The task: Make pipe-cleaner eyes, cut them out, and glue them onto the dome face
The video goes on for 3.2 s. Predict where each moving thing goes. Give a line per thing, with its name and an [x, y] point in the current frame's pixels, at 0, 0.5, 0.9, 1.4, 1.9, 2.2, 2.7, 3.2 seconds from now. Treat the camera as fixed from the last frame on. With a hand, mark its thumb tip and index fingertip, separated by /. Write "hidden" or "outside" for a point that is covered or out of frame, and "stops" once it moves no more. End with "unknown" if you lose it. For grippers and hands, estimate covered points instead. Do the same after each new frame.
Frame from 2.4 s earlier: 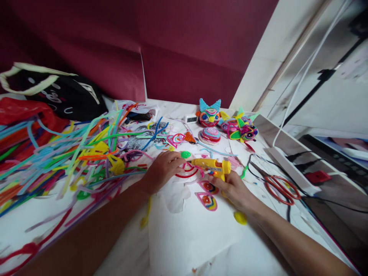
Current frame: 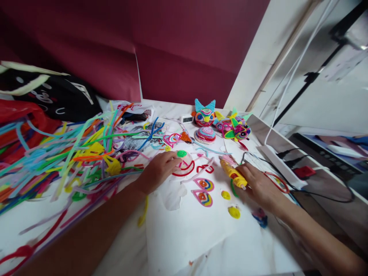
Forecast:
yellow hot glue gun: [236, 176] [248, 176] [252, 179] [247, 187] stops
right hand: [239, 182]/[234, 173] [252, 183]/[248, 173] [255, 188]/[253, 175] [255, 190]/[250, 179] [205, 183]/[190, 165] [201, 184]/[187, 166] [196, 185]/[187, 168] [193, 183]/[186, 169]

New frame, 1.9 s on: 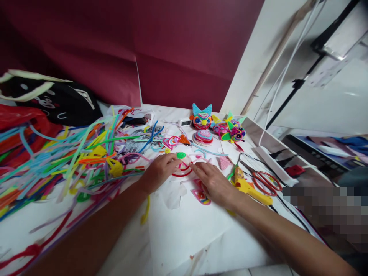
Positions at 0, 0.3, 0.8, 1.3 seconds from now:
right hand: [204, 182]/[189, 166] [200, 184]/[186, 167] [195, 185]/[186, 169] [192, 183]/[185, 170]

